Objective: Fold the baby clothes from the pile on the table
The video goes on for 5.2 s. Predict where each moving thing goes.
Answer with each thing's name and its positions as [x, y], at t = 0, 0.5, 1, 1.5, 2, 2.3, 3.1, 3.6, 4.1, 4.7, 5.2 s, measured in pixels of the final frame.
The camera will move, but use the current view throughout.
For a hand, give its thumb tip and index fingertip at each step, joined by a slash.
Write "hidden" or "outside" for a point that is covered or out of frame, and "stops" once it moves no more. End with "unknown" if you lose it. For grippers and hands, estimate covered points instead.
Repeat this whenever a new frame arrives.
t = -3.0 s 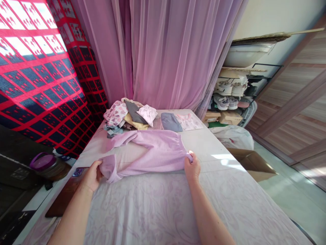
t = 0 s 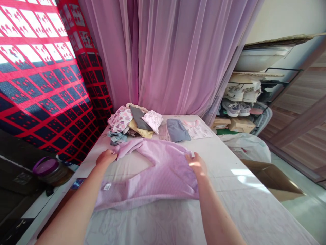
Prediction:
lilac ribbed baby pants: [160, 171] [159, 170] [159, 171] [157, 173] [157, 172] [157, 169] [160, 175] [159, 170] [160, 169] [163, 165] [162, 167]
left hand: [118, 155]/[115, 155] [97, 145]/[97, 143] [125, 161]/[127, 161] [129, 180]/[126, 185] [147, 216]/[151, 197] [137, 206]/[150, 193] [134, 184]/[134, 182] [137, 169]/[136, 171] [143, 168]/[138, 173] [154, 172]/[152, 179] [140, 170]/[149, 167]
right hand: [186, 154]/[189, 156] [187, 151]/[188, 147] [185, 159]/[184, 153] [181, 207]/[178, 191] [194, 195]/[183, 183] [197, 180]/[190, 176] [196, 190]/[197, 188] [199, 171]/[198, 168] [190, 166]/[194, 170] [194, 154]/[193, 151] [181, 173]/[186, 179]

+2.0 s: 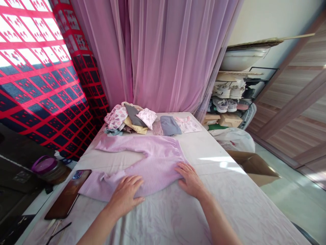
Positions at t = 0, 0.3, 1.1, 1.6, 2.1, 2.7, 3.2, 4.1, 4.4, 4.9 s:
lilac ribbed baby pants: [151, 162] [151, 160] [152, 163] [152, 160] [153, 160] [156, 156] [155, 158] [150, 157] [150, 160] [149, 160]
left hand: [141, 198]/[145, 183] [133, 190]/[144, 179] [129, 172]/[130, 170] [132, 160]/[132, 162] [138, 159]/[134, 164] [147, 161]/[146, 168] [136, 161]/[143, 158] [129, 158]/[133, 158] [109, 153]/[114, 153] [114, 146]/[117, 142]
right hand: [182, 180]/[173, 170] [186, 167]/[180, 164] [183, 174]/[185, 173] [187, 159]/[187, 157] [181, 156]/[184, 159] [183, 145]/[183, 143] [172, 162]/[176, 167] [154, 166]/[153, 168] [155, 167]/[154, 169] [154, 166]/[154, 170]

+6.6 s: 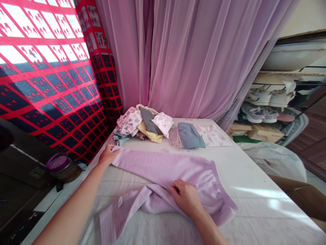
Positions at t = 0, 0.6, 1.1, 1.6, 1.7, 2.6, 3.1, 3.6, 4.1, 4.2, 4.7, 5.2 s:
lilac ribbed baby pants: [164, 180] [160, 179] [165, 178] [165, 178] [164, 179] [170, 178] [170, 177] [168, 178] stops
left hand: [118, 149]/[114, 147] [136, 158]/[135, 151] [133, 156]/[129, 149] [131, 156]/[126, 150] [131, 155]/[126, 150] [163, 192]/[163, 182] [162, 192]/[163, 183] [163, 193]/[164, 183] [164, 193]/[164, 183] [164, 193]/[164, 183] [164, 194]/[164, 184] [135, 200]/[137, 183]
right hand: [171, 186]/[172, 192] [164, 169]/[161, 162] [188, 164]/[188, 156] [184, 164]/[186, 156] [184, 168]/[185, 159] [223, 199]/[220, 191] unknown

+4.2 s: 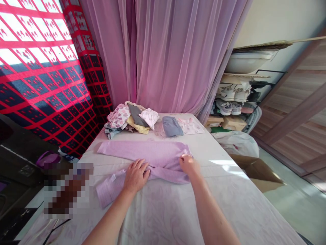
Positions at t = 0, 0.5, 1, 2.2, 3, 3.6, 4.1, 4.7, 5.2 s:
lilac ribbed baby pants: [152, 160] [152, 161] [151, 160] [150, 155] [151, 154] [151, 153] [154, 156] [154, 157] [151, 157]
left hand: [149, 170]/[149, 163] [149, 170]/[149, 164] [125, 177]/[127, 164] unknown
right hand: [183, 157]/[182, 158] [178, 173]/[177, 174] [184, 179]/[179, 172] [185, 149]/[186, 151] [182, 146]/[182, 145] [182, 143]/[183, 144] [188, 139]/[189, 140] [166, 169]/[165, 169] [165, 169]/[165, 171]

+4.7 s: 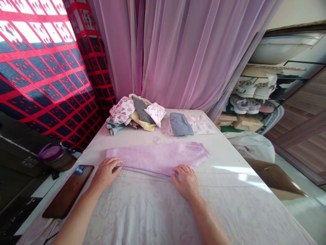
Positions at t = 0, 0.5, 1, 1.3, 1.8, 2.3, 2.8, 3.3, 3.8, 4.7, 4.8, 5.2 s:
left hand: [120, 166]/[123, 163] [115, 162]/[118, 162] [110, 165]/[113, 158] [106, 164]/[111, 160] [104, 165]/[108, 156] [108, 164]/[105, 159] [109, 158]/[109, 153] [106, 158]/[107, 153] [112, 161]/[112, 155] [113, 151]/[114, 148] stops
right hand: [173, 173]/[172, 172] [173, 174]/[172, 175] [174, 177]/[174, 180] [175, 178]/[174, 180] [174, 178]/[174, 182] [175, 181]/[172, 179] stops

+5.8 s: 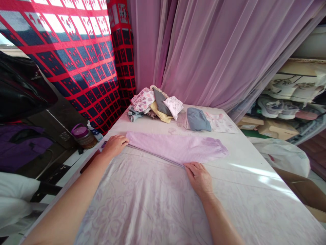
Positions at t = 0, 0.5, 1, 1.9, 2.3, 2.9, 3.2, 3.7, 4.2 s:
left hand: [127, 143]/[128, 144] [125, 142]/[126, 143] [122, 146]/[128, 142] [160, 157]/[163, 156] [166, 167]/[169, 158] [158, 162]/[159, 150] [142, 154]/[142, 143] [141, 151]/[140, 143] [139, 150]/[140, 143]
right hand: [187, 167]/[183, 165] [188, 167]/[184, 165] [186, 167]/[182, 167] [188, 167]/[182, 167] [181, 168]/[178, 158] [176, 175]/[174, 162] [177, 176]/[174, 163] [165, 164]/[162, 158] [156, 156]/[155, 159]

